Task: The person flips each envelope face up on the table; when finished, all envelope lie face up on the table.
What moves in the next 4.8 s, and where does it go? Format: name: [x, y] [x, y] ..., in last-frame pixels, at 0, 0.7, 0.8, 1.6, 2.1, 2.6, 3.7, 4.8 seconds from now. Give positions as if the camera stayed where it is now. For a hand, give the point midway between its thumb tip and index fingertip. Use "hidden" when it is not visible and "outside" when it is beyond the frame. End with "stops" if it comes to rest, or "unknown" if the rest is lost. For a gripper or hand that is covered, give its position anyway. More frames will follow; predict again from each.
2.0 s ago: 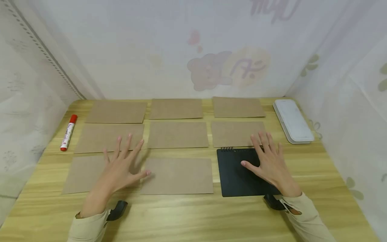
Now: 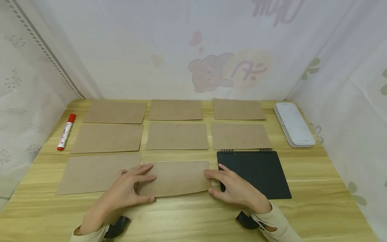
brown paper envelope: [176, 178] [177, 171] [177, 171] [175, 169] [173, 162] [179, 164] [177, 174] [175, 174]
left hand: [151, 190] [148, 176] [148, 176] [139, 168] [133, 155] [145, 162] [153, 175] [155, 142]
right hand: [203, 184] [206, 171] [206, 172] [201, 169] [203, 165] [203, 161] [196, 170] [198, 144]

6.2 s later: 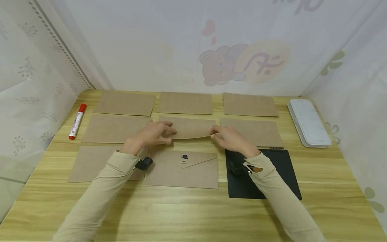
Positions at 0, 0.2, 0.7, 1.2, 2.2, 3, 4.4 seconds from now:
left hand: [169, 137] [169, 135] [168, 129] [164, 125] [154, 120] [159, 124] [159, 132]
right hand: [207, 136] [209, 131] [211, 130] [208, 128] [210, 119] [208, 124] [198, 135]

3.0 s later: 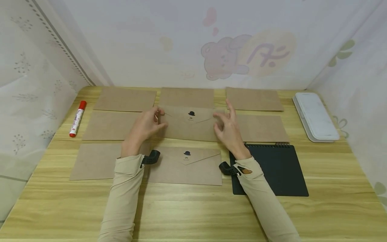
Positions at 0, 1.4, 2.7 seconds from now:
left hand: [160, 120] [161, 128] [160, 101]
right hand: [211, 119] [201, 131] [209, 101]

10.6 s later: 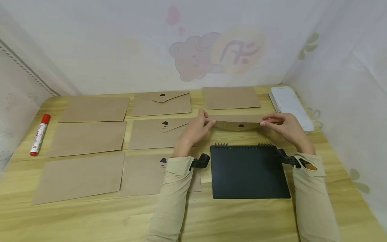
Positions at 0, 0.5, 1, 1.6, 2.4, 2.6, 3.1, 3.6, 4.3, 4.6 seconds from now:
brown paper envelope: [238, 122] [242, 115] [243, 115] [244, 118] [238, 127] stops
left hand: [209, 119] [208, 116] [209, 112] [210, 115] [210, 124] [210, 123] [209, 121] [257, 177] [253, 156] [222, 113]
right hand: [260, 121] [273, 109] [274, 105] [268, 107] [256, 119] [253, 121] [250, 125] [250, 125] [256, 118] [256, 108]

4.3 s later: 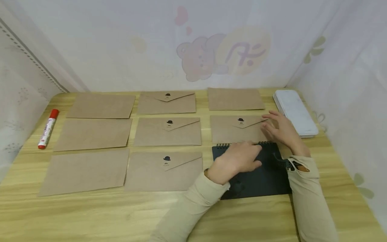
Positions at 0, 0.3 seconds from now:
left hand: [257, 157] [227, 113]
right hand: [260, 120] [261, 110]

